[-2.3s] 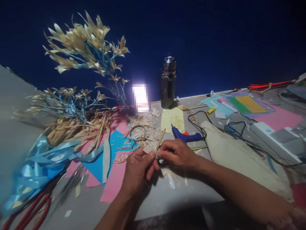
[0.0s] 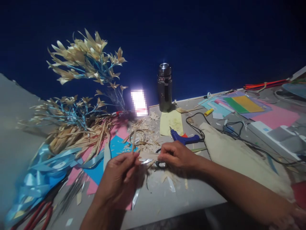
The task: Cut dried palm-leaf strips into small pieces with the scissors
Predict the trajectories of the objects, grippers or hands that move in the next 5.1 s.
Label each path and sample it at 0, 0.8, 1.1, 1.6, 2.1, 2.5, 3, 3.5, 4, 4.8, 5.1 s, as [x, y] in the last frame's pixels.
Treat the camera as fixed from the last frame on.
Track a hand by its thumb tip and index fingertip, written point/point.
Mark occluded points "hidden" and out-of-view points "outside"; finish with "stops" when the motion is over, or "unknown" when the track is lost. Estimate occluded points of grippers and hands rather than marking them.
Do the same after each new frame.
thin wooden stick: [132, 152] [128, 165] [126, 170] [154, 184] [155, 166] [156, 157] [158, 149] [155, 154] [97, 159] [122, 167] [137, 173]
pale dried palm-leaf strip: [150, 157] [151, 166] [148, 142] [165, 139] [151, 153] [149, 152] [149, 153] [147, 156] [150, 148] [145, 160] [147, 155]
left hand: [137, 154]/[138, 160] [136, 158]/[137, 158] [136, 154]/[131, 162] [158, 161]/[160, 158] [158, 164]/[159, 161] [153, 155]/[155, 165] [158, 160]/[159, 165] [154, 158]/[157, 171] [109, 156]/[110, 161] [123, 157]/[121, 170] [137, 161]/[140, 167]
right hand: [159, 157]/[165, 161] [161, 173]/[169, 171] [167, 137]/[168, 135] [160, 149]/[158, 143] [155, 163]/[158, 162] [156, 159]/[160, 161] [154, 159]/[161, 160] [157, 164]/[160, 166] [161, 153]/[165, 155] [159, 159]/[166, 158] [160, 157]/[168, 157]

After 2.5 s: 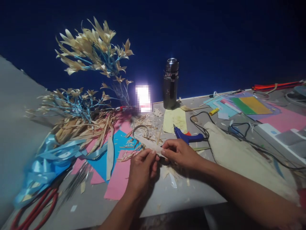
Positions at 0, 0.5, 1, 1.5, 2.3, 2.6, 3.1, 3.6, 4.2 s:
thin wooden stick: [160, 153] [162, 145] [159, 149] [102, 150] [126, 160] [141, 166] [148, 152] [148, 163] [144, 167]
pale dried palm-leaf strip: [153, 147] [152, 148] [151, 151] [153, 143] [148, 154] [151, 150] [153, 159] [154, 146] [154, 155]
left hand: [157, 150]/[158, 160] [162, 156]/[162, 161] [158, 153]/[160, 166] [114, 148]/[114, 154] [127, 150]/[124, 162] [141, 155]/[144, 161] [148, 151]/[152, 169] [154, 160]/[156, 159] [144, 151]/[145, 167]
right hand: [160, 154]/[163, 157] [157, 154]/[164, 156] [160, 159]/[163, 161] [165, 149]/[169, 151] [163, 155]/[169, 154] [164, 153]/[171, 153] [162, 161]/[168, 161] [166, 151]/[173, 151] [163, 155]/[169, 156]

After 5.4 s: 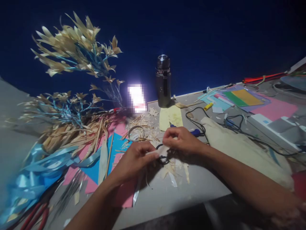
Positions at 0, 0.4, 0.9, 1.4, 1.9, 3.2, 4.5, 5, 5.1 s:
pale dried palm-leaf strip: [160, 151] [160, 136] [160, 140] [158, 140] [159, 142] [156, 149] [157, 148] [158, 150] [159, 151]
left hand: [160, 152]/[157, 158] [161, 143]/[158, 145] [161, 145]/[157, 151] [161, 145]/[156, 150] [159, 145]/[156, 150] [155, 140]/[153, 148] unknown
right hand: [164, 141]/[167, 141] [157, 143]/[160, 142] [160, 145]/[161, 144] [160, 144]/[160, 145] [159, 143]/[162, 147] [154, 152]/[161, 156] [157, 145]/[160, 146] [159, 143]/[163, 145] [161, 140]/[163, 143]

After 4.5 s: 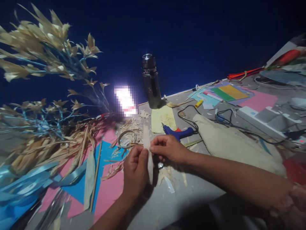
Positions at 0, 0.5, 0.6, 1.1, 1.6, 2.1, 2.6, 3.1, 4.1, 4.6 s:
black-handled scissors: [160, 165] hidden hidden hidden hidden hidden hidden [148, 161] [152, 142] [150, 146]
pale dried palm-leaf strip: [148, 153] [150, 156] [150, 156] [154, 162] [153, 161] [153, 166] [153, 154] [120, 151] [137, 160] [120, 141]
right hand: [147, 150]/[152, 150] [149, 148]/[155, 149] [151, 144]/[155, 147] [147, 151]/[153, 151] [147, 156]/[152, 154] [149, 160]/[153, 158] [150, 148]/[153, 148] [155, 161]/[155, 159] [162, 145]/[161, 141] [146, 158]/[156, 155]

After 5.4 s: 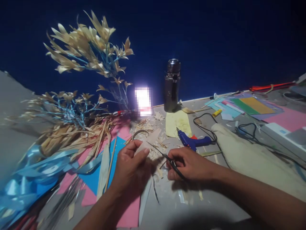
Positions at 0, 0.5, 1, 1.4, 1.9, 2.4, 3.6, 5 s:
black-handled scissors: [167, 158] [167, 160] [169, 159] [167, 160] [173, 148] [181, 140] [182, 142] [177, 152]
pale dried palm-leaf strip: [146, 147] [147, 150] [147, 149] [145, 157] [150, 172] [169, 163] [165, 153] [166, 157]
left hand: [151, 148]/[145, 149] [155, 152]/[149, 147] [154, 153]/[150, 147] [153, 141]/[152, 146] [149, 133]/[148, 137] [174, 162]/[170, 166] [171, 154]/[166, 157] [171, 159]/[169, 163]
right hand: [167, 179]/[174, 171] [165, 177]/[174, 173] [164, 175]/[176, 172] [165, 177]/[178, 175] [168, 159]/[178, 159] [176, 157]/[176, 151] [168, 161]/[173, 150] [169, 162]/[172, 156]

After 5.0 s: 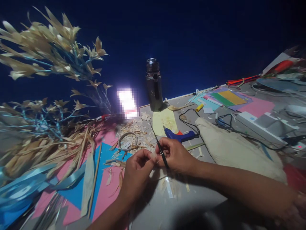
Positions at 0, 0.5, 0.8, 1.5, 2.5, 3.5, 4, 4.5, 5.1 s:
black-handled scissors: [161, 151] [163, 140] [166, 131] [161, 137] [164, 134] [153, 151] [151, 159] stops
pale dried palm-leaf strip: [153, 157] [149, 159] [150, 153] [156, 158] [156, 160] [143, 151] stops
left hand: [156, 159]/[154, 162] [153, 153]/[148, 156] [150, 149]/[144, 149] [157, 158]/[153, 163] [157, 160]/[153, 164] [141, 146]/[136, 147] [142, 147]/[137, 149] stops
right hand: [155, 162]/[157, 155] [157, 155]/[159, 148] [156, 150]/[160, 143] [152, 158]/[156, 148] [160, 154]/[159, 147] [147, 164]/[152, 170] [150, 174]/[154, 177] [149, 176]/[157, 176] [148, 176]/[157, 177]

